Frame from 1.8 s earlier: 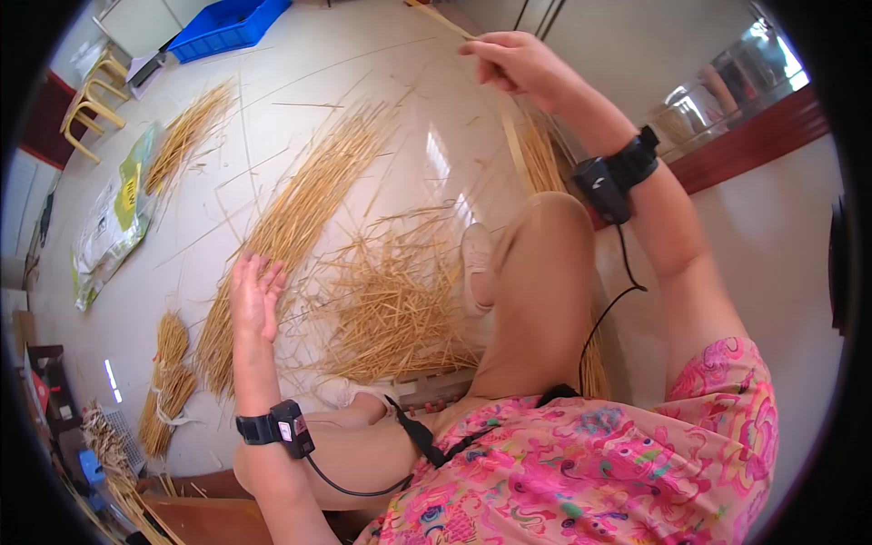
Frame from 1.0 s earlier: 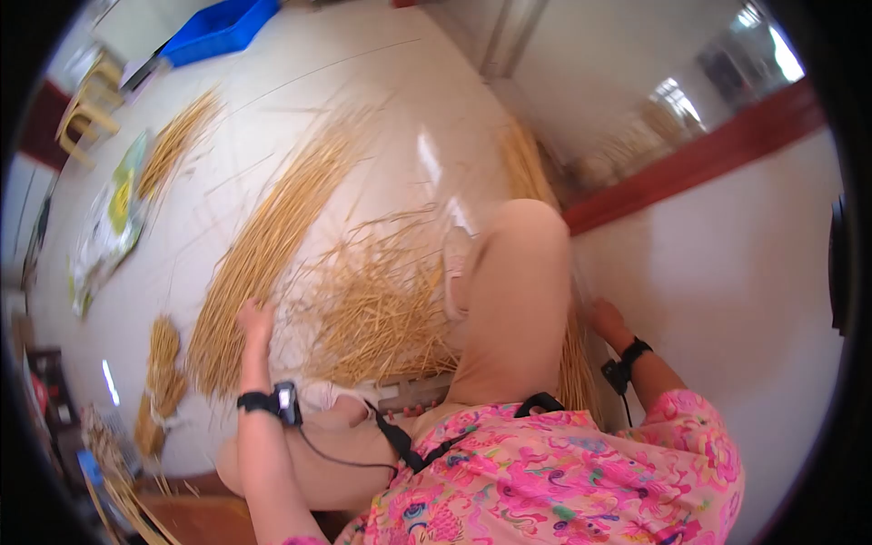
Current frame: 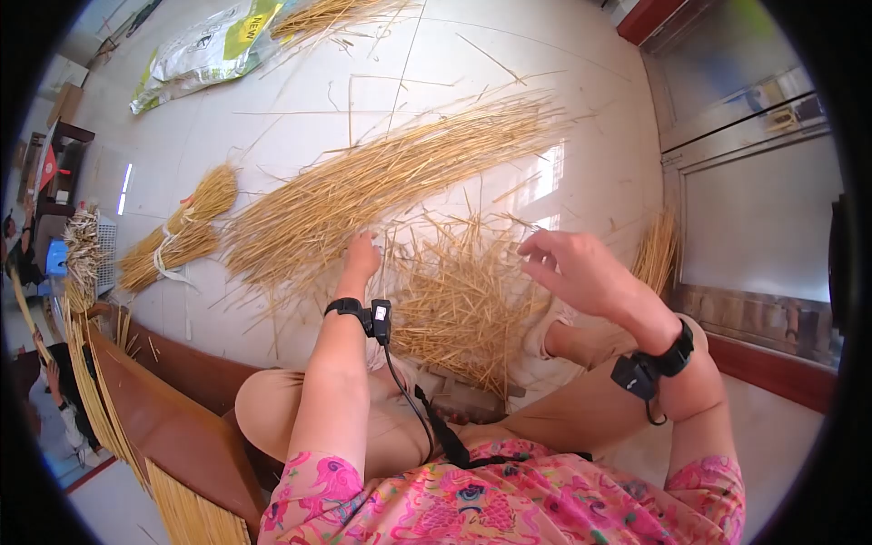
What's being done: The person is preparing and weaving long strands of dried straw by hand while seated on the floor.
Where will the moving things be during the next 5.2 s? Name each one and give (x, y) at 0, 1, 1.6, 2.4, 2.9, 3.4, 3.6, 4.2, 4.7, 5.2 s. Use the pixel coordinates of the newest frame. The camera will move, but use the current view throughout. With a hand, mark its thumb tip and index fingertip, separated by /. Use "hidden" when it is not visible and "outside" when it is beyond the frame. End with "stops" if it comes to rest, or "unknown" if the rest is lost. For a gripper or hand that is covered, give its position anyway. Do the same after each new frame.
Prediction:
left hand: (375, 248)/(373, 235) (366, 226)/(363, 219) (362, 198)/(350, 187) (365, 258)/(356, 249) (361, 256)/(358, 248) (364, 233)/(358, 218) (359, 231)/(359, 220) (345, 213)/(347, 207) (347, 193)/(352, 178) (337, 205)/(323, 185)
right hand: (531, 266)/(531, 254) (528, 261)/(530, 243) (535, 258)/(538, 241) (531, 261)/(535, 244) (532, 259)/(536, 242) (533, 260)/(539, 241) (532, 256)/(539, 237) (543, 257)/(550, 241) (544, 262)/(555, 250) (546, 259)/(557, 247)

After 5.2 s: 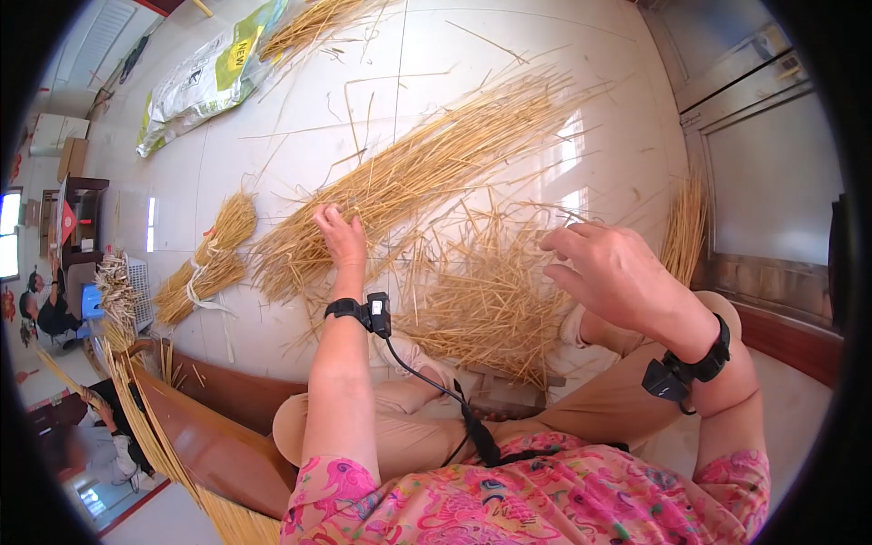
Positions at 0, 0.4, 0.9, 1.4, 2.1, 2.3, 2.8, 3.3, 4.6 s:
dried straw stalk: hidden (318, 198) (256, 175) (259, 126) (616, 122) (658, 107) (686, 123) (637, 157) (686, 130)
left hand: (353, 220)/(335, 204) (319, 205)/(305, 196) (254, 183)/(254, 163) (287, 203)/(288, 182) (470, 240)/(450, 191) (447, 232)/(410, 186) (354, 219)/(297, 190) (483, 248)/(486, 237) (344, 238)/(346, 241)
right hand: (558, 267)/(569, 252) (556, 268)/(566, 252) (553, 275)/(562, 258) (543, 263)/(544, 242) (569, 139)/(540, 152) (646, 104)/(608, 108) (660, 126)/(627, 118) (554, 224)/(538, 222) (678, 125)/(660, 127)

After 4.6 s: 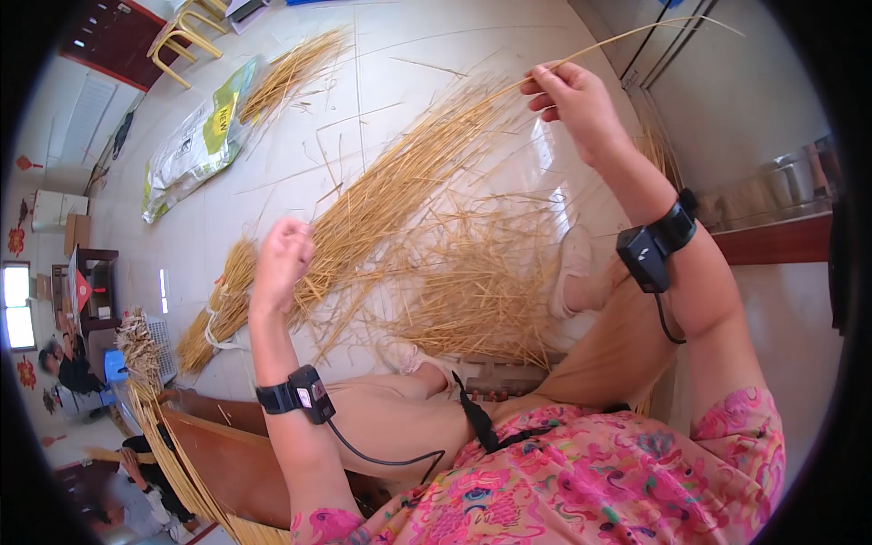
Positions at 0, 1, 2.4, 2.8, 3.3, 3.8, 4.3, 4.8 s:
dried straw stalk: (548, 69) (518, 108) (499, 143) (532, 85) (522, 82) (523, 73) (493, 103) hidden
left hand: (309, 232)/(312, 234) (390, 233)/(387, 214) (350, 207)/(350, 210) (389, 260)/(384, 241) (376, 230)/(375, 230) (364, 241)/(366, 244) (424, 223)/(413, 206) (402, 283)/(399, 275)
right hand: (536, 69)/(526, 78) (492, 109)/(474, 128) (455, 169)/(459, 175) (501, 99)/(501, 109) (512, 83)/(510, 96) (537, 54)/(528, 59) (493, 89)/(488, 102) (713, 197)/(716, 200)

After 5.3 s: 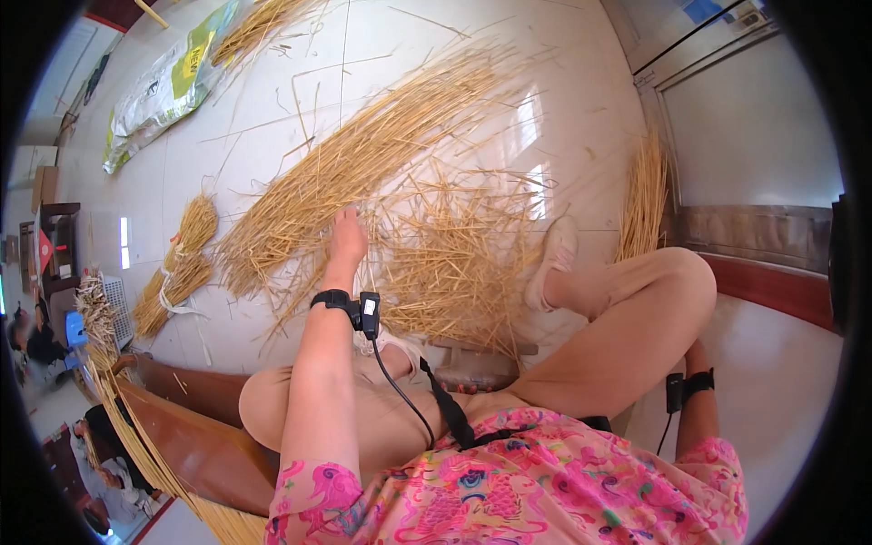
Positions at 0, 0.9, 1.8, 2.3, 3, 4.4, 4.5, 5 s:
dried straw stalk: hidden (345, 168) (408, 91) (518, 105) (524, 97) (559, 80) (551, 86) (494, 77)
left hand: (362, 228)/(356, 213) (317, 204)/(318, 200) (308, 200)/(313, 194) (383, 185)/(395, 183) (385, 198)/(389, 194) (342, 265)/(343, 240) (337, 245)/(338, 204) (419, 246)/(422, 242)
right hand: (670, 327)/(671, 330) (451, 207)/(454, 202) (454, 221)/(457, 217) (441, 172)/(442, 179) (446, 155)/(441, 166) (490, 114)/(491, 123) (475, 135)/(476, 145) (468, 129)/(467, 142)

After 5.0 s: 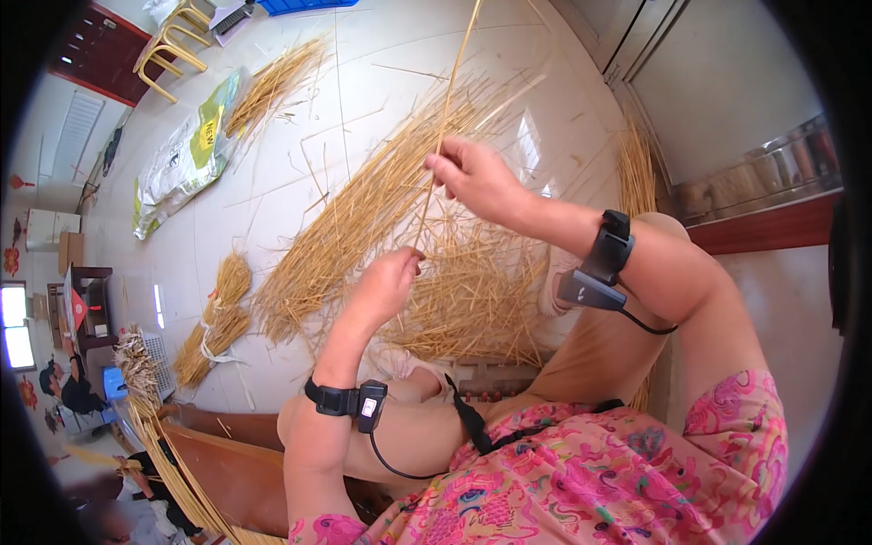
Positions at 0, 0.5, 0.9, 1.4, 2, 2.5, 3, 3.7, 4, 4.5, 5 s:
dried straw stalk: (446, 116) (445, 147) (431, 153) (445, 146) (431, 161) (471, 109) (478, 120) (447, 137) (457, 141) (459, 164) (477, 183)
left hand: (416, 263)/(420, 261) (405, 255)/(394, 209) (379, 230)/(389, 233) (385, 236)/(393, 242) (370, 235)/(378, 243) (338, 254)/(342, 258) (373, 262)/(366, 231) (405, 234)/(407, 242) (397, 235)/(397, 244) (386, 241)/(381, 237) (400, 239)/(396, 240)
right hand: (430, 161)/(434, 172) (415, 187)/(415, 203) (422, 157)/(435, 143) (446, 145)/(449, 154) (422, 178)/(425, 184) (520, 64)/(505, 73) (476, 110)/(461, 123) (434, 160)/(429, 171) (441, 157)/(447, 172) (441, 195)/(429, 189) (433, 215)/(437, 210)

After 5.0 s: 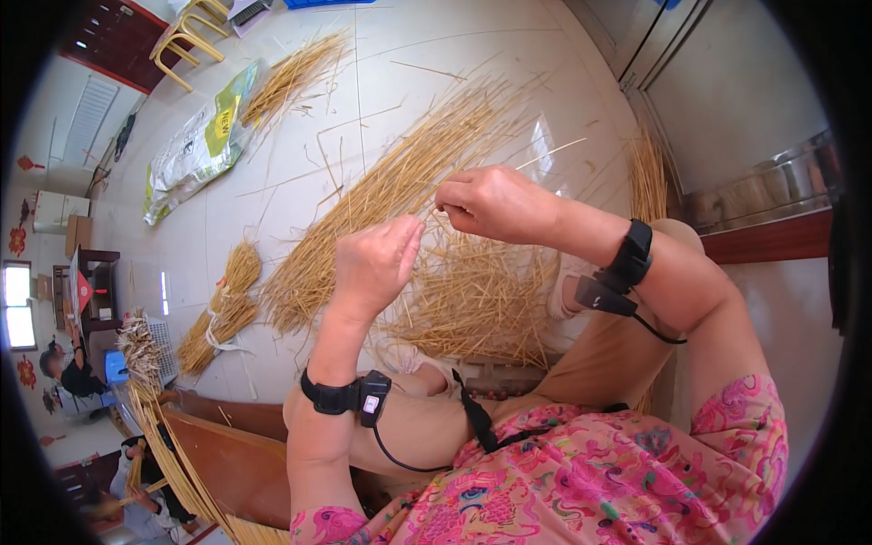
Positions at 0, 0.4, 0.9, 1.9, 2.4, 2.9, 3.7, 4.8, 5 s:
dried straw stalk: (497, 180) (502, 183) (477, 175) (498, 81) (506, 40) (345, 157) (725, 178) hidden hidden
left hand: (419, 231)/(415, 231) (426, 232)/(419, 237) (430, 225)/(425, 230) (438, 216)/(441, 205) (406, 231)/(408, 231) (365, 173)/(390, 169) (410, 257)/(406, 237) (398, 297)/(396, 292) (381, 287)/(378, 281)
right hand: (453, 209)/(457, 204) (451, 204)/(452, 198) (459, 150)/(453, 159) (404, 279)/(391, 255) (499, 52)/(484, 58) (413, 269)/(420, 273) (725, 201)/(726, 203) (483, 209)/(491, 202) (461, 228)/(467, 219)

